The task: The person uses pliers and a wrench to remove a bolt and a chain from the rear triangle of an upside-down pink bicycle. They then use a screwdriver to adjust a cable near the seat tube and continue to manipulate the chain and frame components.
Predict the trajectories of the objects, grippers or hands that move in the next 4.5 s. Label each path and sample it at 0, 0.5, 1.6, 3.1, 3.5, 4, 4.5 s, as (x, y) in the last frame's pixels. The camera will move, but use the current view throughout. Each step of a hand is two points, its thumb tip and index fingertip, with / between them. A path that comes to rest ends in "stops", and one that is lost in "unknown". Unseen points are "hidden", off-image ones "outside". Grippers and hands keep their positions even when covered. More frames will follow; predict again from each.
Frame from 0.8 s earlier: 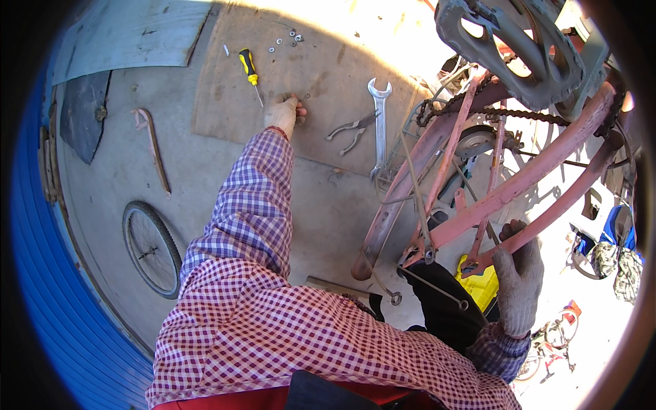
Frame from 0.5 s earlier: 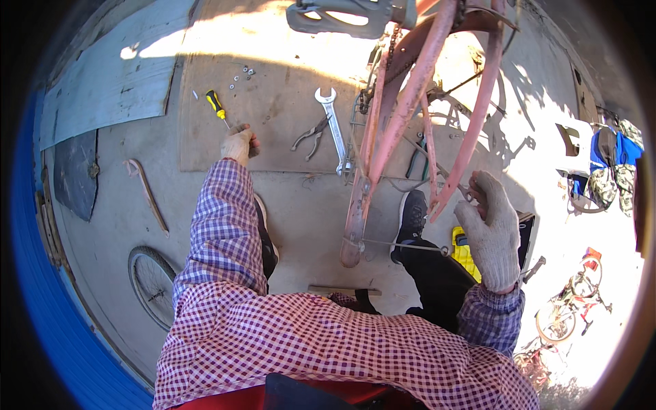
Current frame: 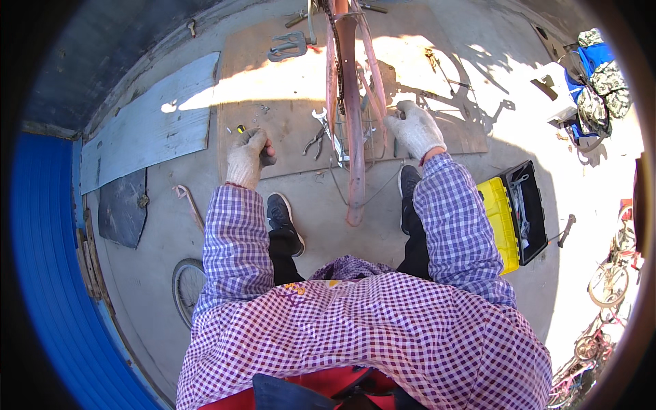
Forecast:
pink bicycle frame: (346, 56) (338, 58) (333, 64) (323, 41) (320, 38) (320, 48) (307, 41)
left hand: (263, 133)/(267, 133) (289, 131)/(287, 129) (321, 138)/(315, 133) (311, 137)/(301, 127) (296, 128)/(286, 123) (280, 134)/(272, 129) (288, 107)/(278, 102)
right hand: (389, 119)/(402, 111) (374, 108)/(384, 102) (363, 120)/(375, 113) (359, 122)/(371, 114) (354, 113)/(369, 105) (378, 126)/(393, 106) (388, 120)/(395, 95)

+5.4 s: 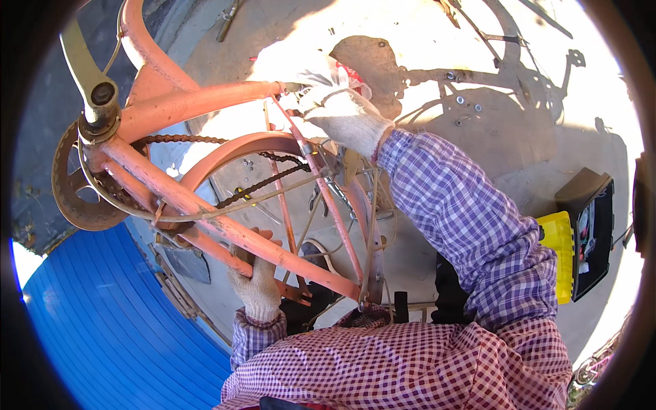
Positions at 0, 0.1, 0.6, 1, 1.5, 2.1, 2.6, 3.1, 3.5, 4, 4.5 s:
pink bicycle frame: (210, 159) (206, 167) (212, 179) (213, 182) (220, 181) (220, 155) (214, 155) (222, 158) (219, 162) stops
left hand: (264, 245)/(256, 232) (262, 248)/(255, 233) (264, 258)/(257, 239) (258, 253)/(259, 243) (277, 249)/(268, 234) (271, 237)/(266, 226) (268, 239)/(267, 231) (274, 248)/(266, 235) (278, 250)/(270, 237) stops
right hand: (313, 119)/(310, 111) (304, 116)/(294, 107) (296, 129)/(285, 120) (289, 128)/(291, 124) (310, 125)/(307, 121) (388, 142)/(386, 135) (372, 123)/(380, 111) (360, 102)/(361, 89) (360, 94)/(360, 79) (362, 101)/(363, 91) (379, 89)/(373, 88)

